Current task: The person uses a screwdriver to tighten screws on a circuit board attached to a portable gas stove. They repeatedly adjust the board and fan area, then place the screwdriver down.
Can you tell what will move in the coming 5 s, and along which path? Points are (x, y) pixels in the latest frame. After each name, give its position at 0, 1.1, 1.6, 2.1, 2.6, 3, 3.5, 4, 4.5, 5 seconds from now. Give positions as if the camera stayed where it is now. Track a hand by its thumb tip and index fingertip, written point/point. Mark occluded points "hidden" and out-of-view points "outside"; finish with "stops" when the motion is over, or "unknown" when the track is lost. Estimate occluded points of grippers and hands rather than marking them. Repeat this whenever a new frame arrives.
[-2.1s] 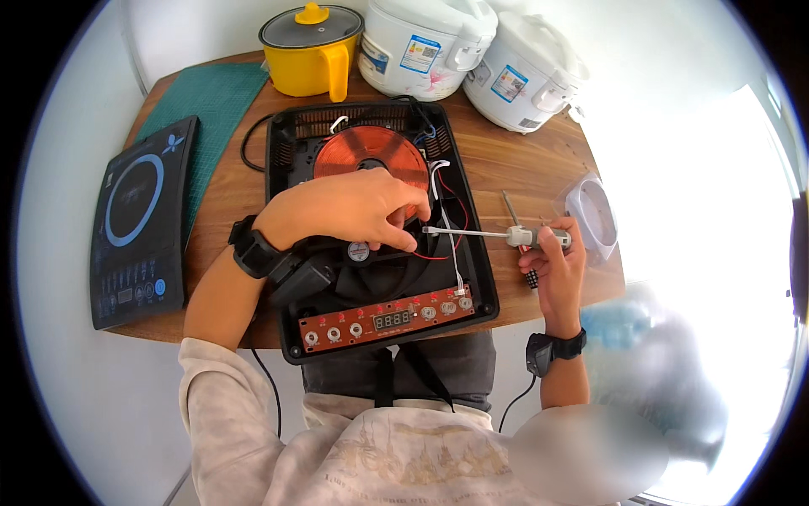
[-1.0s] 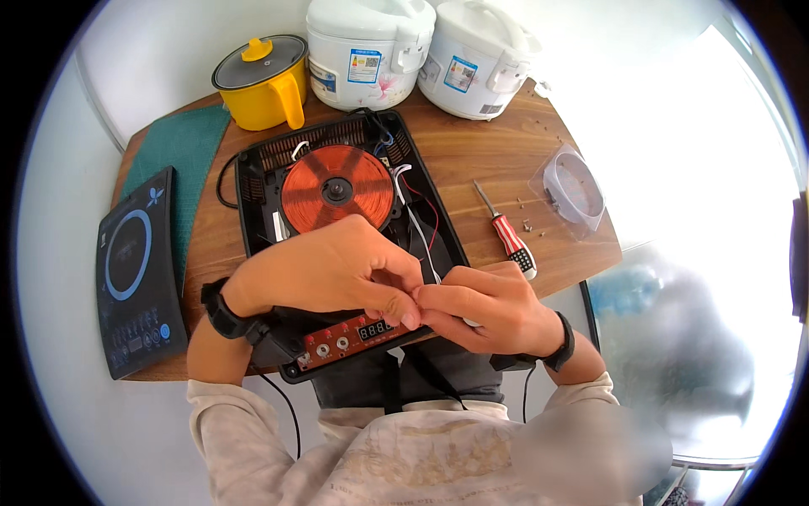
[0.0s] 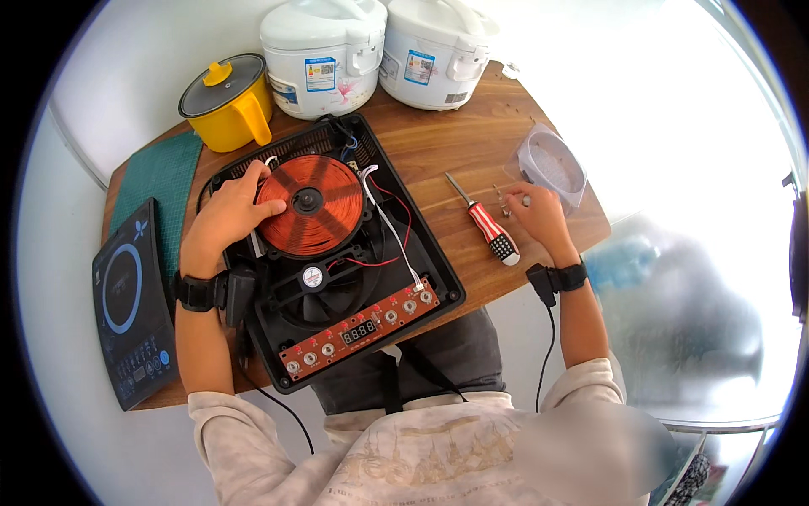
grey-handled screwdriver: (526, 201) (530, 281) (518, 180) (334, 107) (345, 103) (503, 137) (453, 273) (425, 340) (436, 288) (445, 243)
open black induction cooker base with copper coil: (324, 249) (324, 249) (324, 249) (324, 249) (324, 249) (324, 249) (324, 257) (306, 279) (301, 271) (291, 247)
left hand: (279, 206)/(265, 177) (276, 220)/(270, 176) (288, 210)/(284, 167) (309, 225)/(308, 180) (308, 228)/(308, 180) (268, 232)/(265, 197) (319, 394)/(298, 379) (204, 372)/(208, 365) (273, 366)/(265, 349) (216, 312)/(183, 292)
right hand: (508, 197)/(511, 196) (509, 274)/(508, 267) (502, 196)/(513, 151) (335, 94)/(345, 71) (347, 89)/(354, 69) (482, 153)/(469, 137) (428, 259)/(418, 248) (408, 356)/(385, 333) (399, 178)/(403, 163) (424, 251)/(441, 250)

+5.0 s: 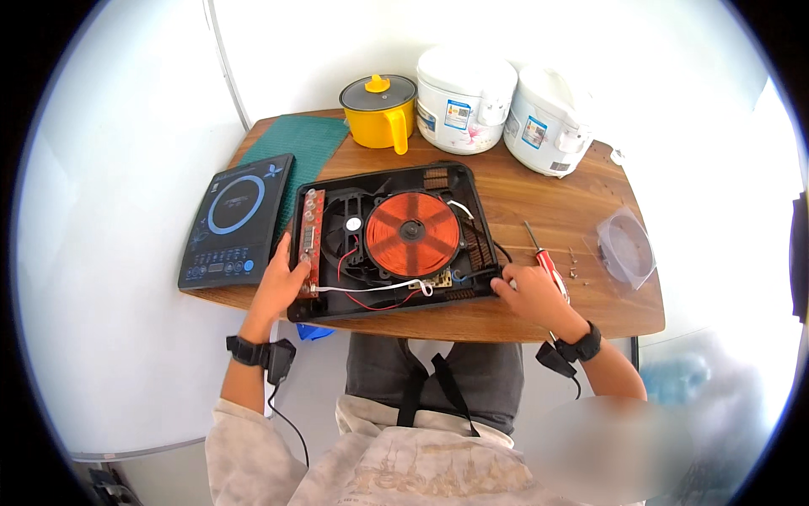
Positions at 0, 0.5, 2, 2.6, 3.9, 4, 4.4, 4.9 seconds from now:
grey-handled screwdriver: (513, 285) (478, 353) (492, 253) (483, 250) (482, 247) (481, 246) (465, 244) (469, 237)
left hand: (306, 261)/(285, 235) (300, 226)/(311, 209) (403, 288)/(411, 284) (428, 285)/(432, 266) (442, 302)/(444, 272) stops
right hand: (494, 284)/(508, 290) (460, 358)/(467, 352) (487, 240)/(495, 229) (474, 258)/(480, 224) (474, 249)/(488, 221) (473, 250)/(486, 225) (459, 255)/(462, 226) (455, 254)/(456, 214)

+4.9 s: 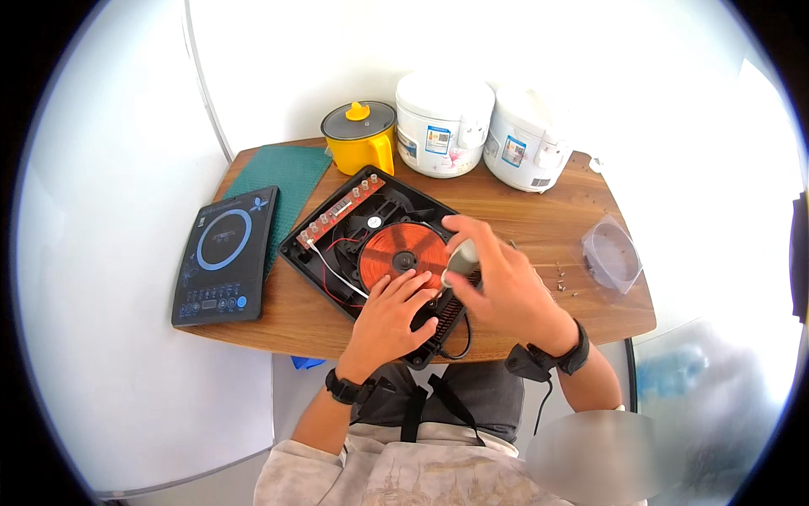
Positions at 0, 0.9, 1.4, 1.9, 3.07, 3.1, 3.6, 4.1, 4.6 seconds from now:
grey-handled screwdriver: (459, 263) (435, 261) (437, 269) (480, 279) (485, 290) (484, 289) (467, 263) (434, 251) (438, 255)
left hand: (434, 321)/(430, 292) (435, 319)/(431, 285) (427, 319)/(427, 291) (411, 314)/(425, 290) (411, 314)/(419, 283) stops
right hand: (446, 280)/(445, 242) (431, 271)/(424, 233) (436, 279)/(423, 246) (474, 288)/(486, 246) (490, 301)/(502, 270) (489, 301)/(500, 271) (461, 274)/(460, 225) (434, 268)/(429, 232) (431, 265)/(433, 238)

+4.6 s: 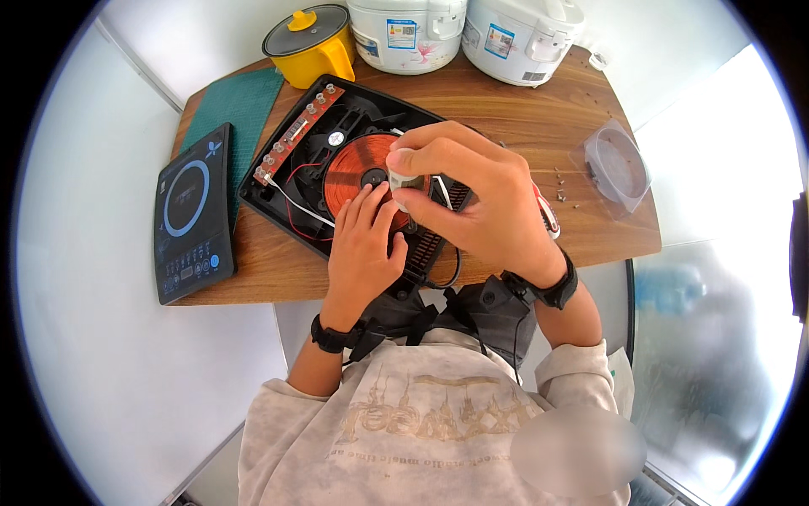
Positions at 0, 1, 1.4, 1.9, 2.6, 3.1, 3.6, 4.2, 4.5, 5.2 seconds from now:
grey-handled screwdriver: (406, 183) (402, 191) (432, 180) (465, 184) (486, 218) (493, 222) (496, 222) (491, 218) (484, 209) (449, 167)
left hand: (394, 236)/(393, 202) (394, 236)/(391, 203) (395, 233)/(398, 199) (393, 234)/(398, 199) (392, 238)/(400, 198) (387, 236)/(407, 207) (389, 234)/(391, 226) stops
right hand: (400, 195)/(396, 165) (404, 211)/(408, 182) (422, 198)/(439, 156) (454, 193)/(469, 147) (495, 225)/(504, 203) (504, 230)/(514, 208) (505, 230)/(516, 212) (498, 222)/(513, 205) (489, 211)/(506, 190) (436, 183)/(443, 137)

